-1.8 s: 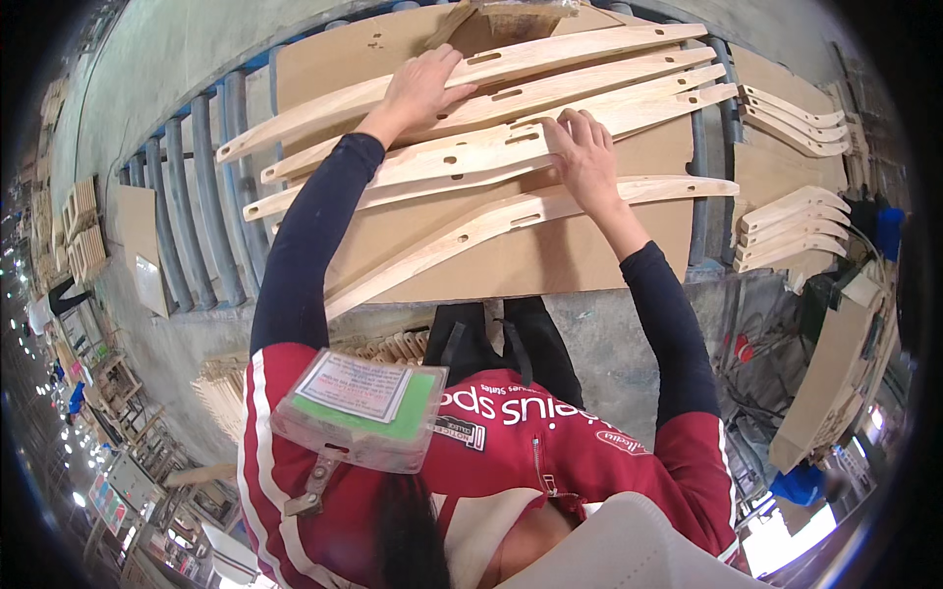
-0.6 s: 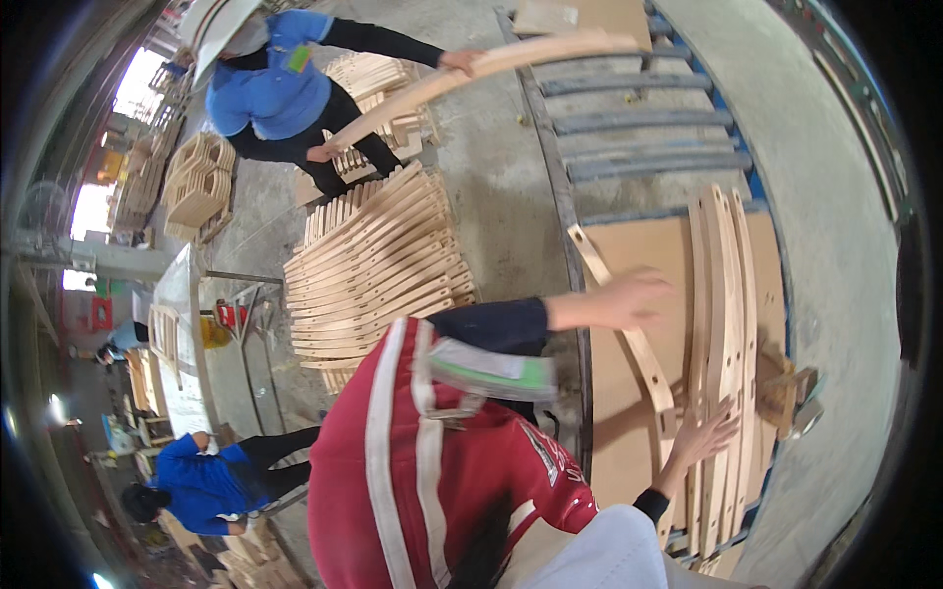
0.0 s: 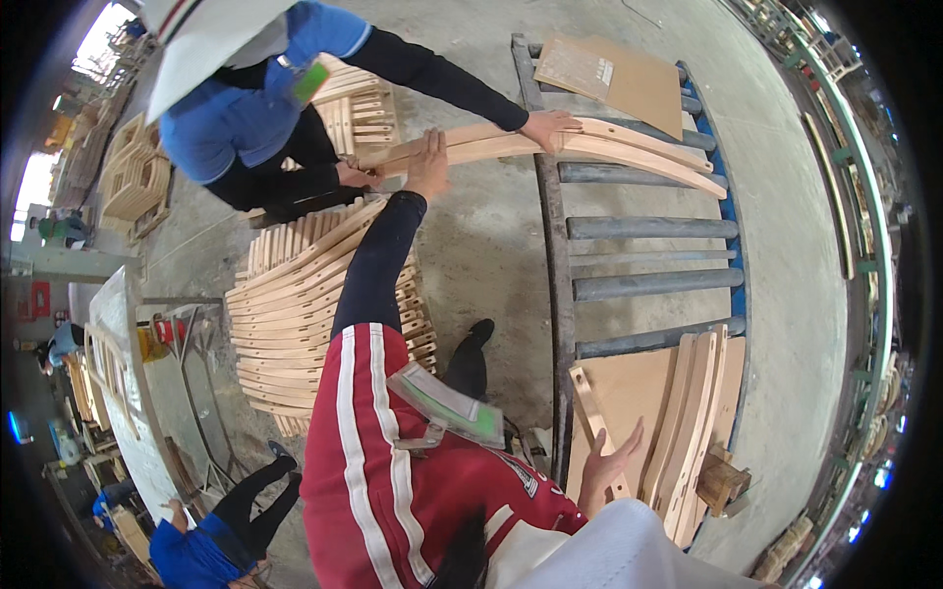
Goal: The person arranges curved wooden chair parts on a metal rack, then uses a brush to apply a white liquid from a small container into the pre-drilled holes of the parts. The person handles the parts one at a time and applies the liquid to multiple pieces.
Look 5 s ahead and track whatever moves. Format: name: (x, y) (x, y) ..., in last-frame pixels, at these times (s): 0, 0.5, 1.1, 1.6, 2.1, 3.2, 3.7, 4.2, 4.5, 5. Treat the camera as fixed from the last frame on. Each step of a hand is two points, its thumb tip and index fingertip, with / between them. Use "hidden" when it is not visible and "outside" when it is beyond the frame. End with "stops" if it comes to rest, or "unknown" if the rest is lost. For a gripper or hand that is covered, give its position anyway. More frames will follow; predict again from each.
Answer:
curved wooden chair part: (501, 131) (580, 132) (584, 150) (598, 199) (579, 232) (677, 423) (757, 496) (775, 568) (753, 526) (711, 507)
curved wooden chair part: (501, 147) (586, 154) (593, 168) (605, 222) (592, 262) (632, 520) outside outside outside outside
left hand: (447, 183)/(442, 134) (466, 170)/(466, 133) (471, 203)/(472, 178) (506, 286)/(489, 256) (450, 337)/(430, 303) (573, 355)/(610, 337) (639, 492)/(666, 469) (755, 588)/(767, 554) (786, 530)/(785, 497) (740, 489)/(741, 453)
right hand: (606, 432)/(644, 420) (590, 398)/(626, 378) (573, 232)/(578, 232) (632, 201)/(619, 206) (625, 264)/(595, 236) (641, 533)/(667, 491) outside outside outside outside

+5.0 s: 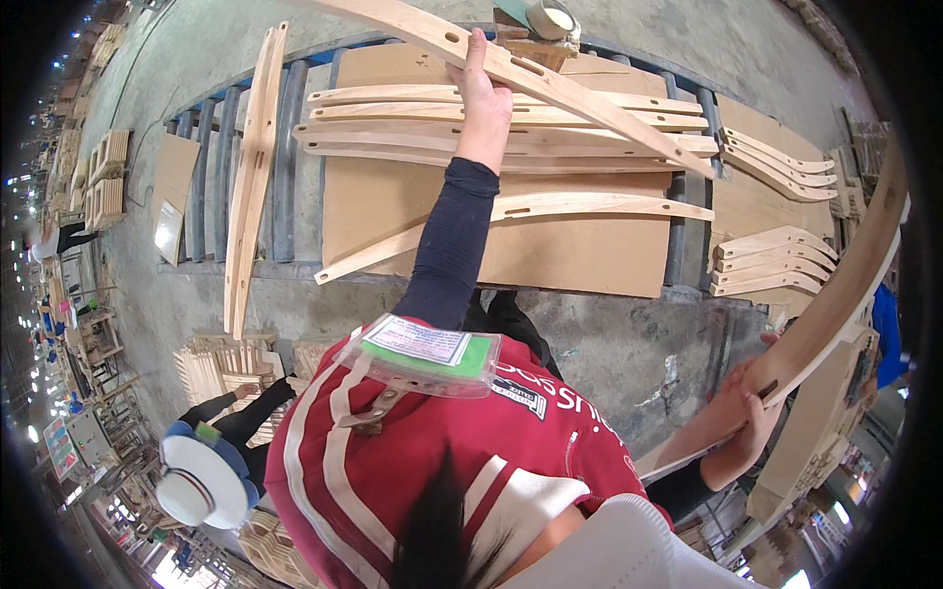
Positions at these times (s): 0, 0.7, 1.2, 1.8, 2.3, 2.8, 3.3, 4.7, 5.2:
curved wooden chair part: (523, 74) (533, 100) (521, 98) (485, 106) (511, 108) stops
curved wooden chair part: (803, 346) (801, 346) (791, 340) (817, 210) (388, 169) (390, 226) (656, 107) (518, 90) (508, 104)
left hand: (479, 35)/(452, 37) (510, 79)/(510, 84) (554, 96)/(542, 95) (544, 127)/(523, 94) (360, 210)/(371, 166) (384, 285)/(368, 221) (461, 220)/(462, 159) (454, 110)/(466, 83) (477, 139)/(481, 101)
right hand: (749, 384)/(772, 335) (727, 406)/(749, 368) (719, 402)/(740, 360) (659, 278)/(670, 213) (577, 248)/(560, 194) (577, 245)/(563, 210) (644, 156)/(693, 119) (492, 153)/(510, 113) (509, 173)/(507, 128)

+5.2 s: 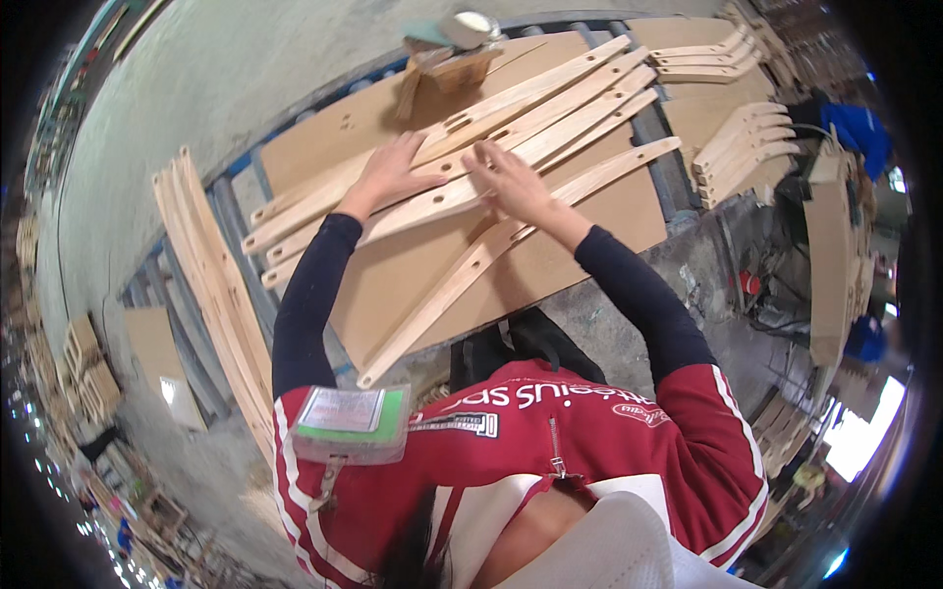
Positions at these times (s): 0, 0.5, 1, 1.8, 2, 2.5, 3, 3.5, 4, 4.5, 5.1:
curved wooden chair part: (454, 130) (430, 106) stops
pair of curved wooden chair parts: (206, 287) (206, 287) (206, 287) (275, 266) (283, 289) (278, 267) (266, 278) (307, 356) (551, 275) (522, 213) (505, 207)
left hand: (443, 179)/(424, 138) (445, 175)/(419, 137) (367, 377)/(336, 382) (314, 426)/(286, 422) (312, 423)/(288, 423) (290, 455)/(265, 447) (344, 440)/(311, 425) (247, 453)/(247, 519) (507, 358)/(497, 326) (501, 282)/(476, 248) (446, 276)/(408, 251)
right hand: (487, 196)/(466, 155) (523, 183)/(503, 151) (507, 244)/(485, 214) (352, 396)/(330, 380) (317, 382)/(300, 366) (219, 301)/(231, 304) (178, 336)/(175, 326) (429, 482)/(389, 414) (577, 280)/(583, 258) (558, 236)/(553, 233) (560, 215)/(549, 218)

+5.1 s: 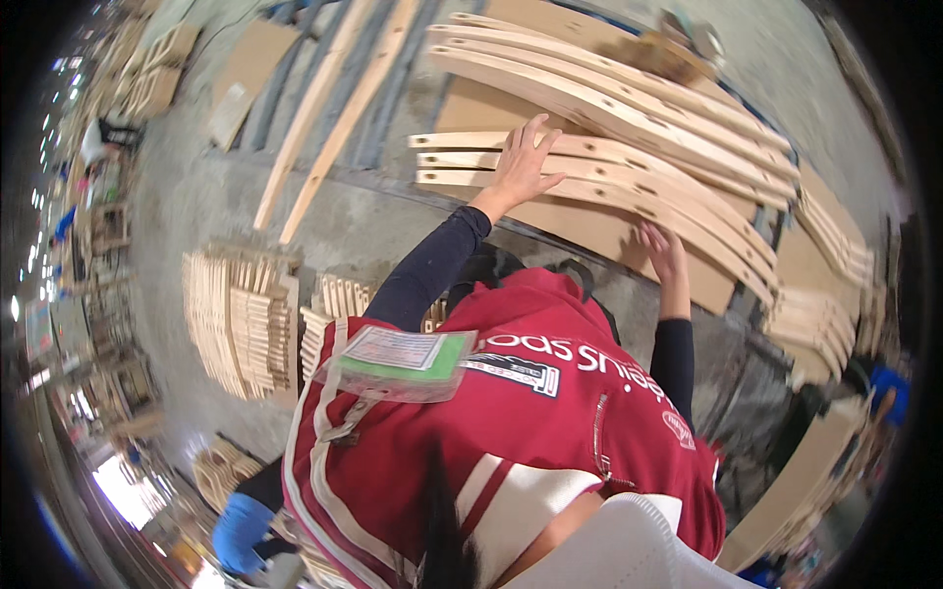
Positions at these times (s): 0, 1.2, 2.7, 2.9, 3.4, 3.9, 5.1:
curved wooden chair part: (361, 100) (349, 9) (627, 224) (628, 214) (612, 216) stops
curved wooden chair part: (314, 100) (314, 100) (314, 100) (314, 100) (314, 100) (340, 55) outside
left hand: (558, 174)/(551, 129) (371, 116)/(361, 99) (500, 216)/(494, 193) (505, 202)/(493, 181) (431, 144)/(414, 123) (312, 166)/(299, 158) (338, 136)/(323, 73)
right hand: (662, 225)/(650, 223) (349, 66)/(394, 28) (649, 253)/(655, 252) (644, 228)/(642, 228) (647, 253)/(643, 250) (605, 280)/(605, 279) unknown

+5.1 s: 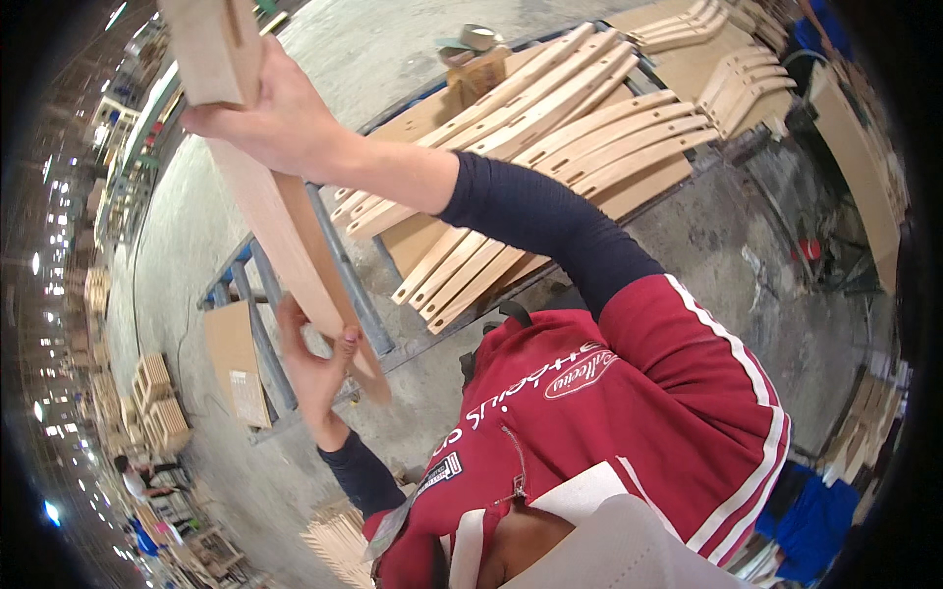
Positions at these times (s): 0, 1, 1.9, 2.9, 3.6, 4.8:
curved wooden chair part: (258, 184) (536, 161) (490, 183) hidden hidden (536, 152)
pair of curved wooden chair parts: hidden hidden hidden hidden (549, 477) (458, 567)
left hand: (347, 324)/(298, 293) (440, 257)/(424, 233) (454, 246)/(432, 238) (535, 434)/(544, 433) (490, 431)/(481, 435) outside
right hand: (190, 128)/(236, 60) (547, 169)/(543, 152) (555, 167)/(533, 148) (466, 359)/(448, 361) (492, 332)/(493, 325) (528, 499)/(515, 489)

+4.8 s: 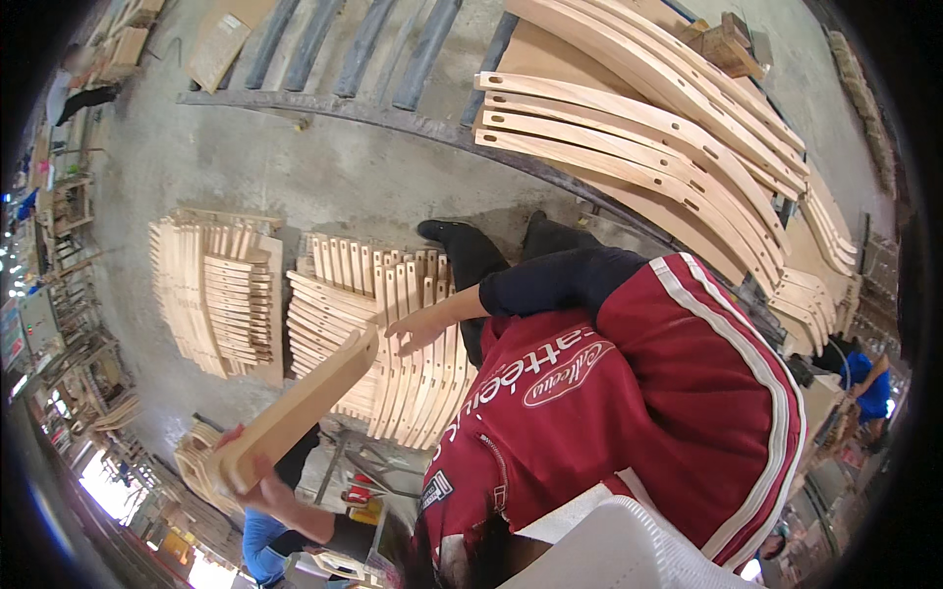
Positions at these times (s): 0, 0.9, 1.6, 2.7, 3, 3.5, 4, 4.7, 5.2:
pair of curved wooden chair parts: (302, 405) (266, 415) (686, 202) (704, 178) (703, 183) (703, 196) stops
thin glue brush: hidden hidden hidden hidden hidden hidden hidden (739, 98) (712, 94)
right hand: (395, 362)/(385, 338) (637, 519)/(416, 378) (677, 169)/(667, 161) (717, 189)/(704, 195) (711, 199)/(704, 203) (699, 218)/(702, 237) (725, 273)/(721, 283) (754, 101)/(753, 104) (729, 95)/(726, 101)

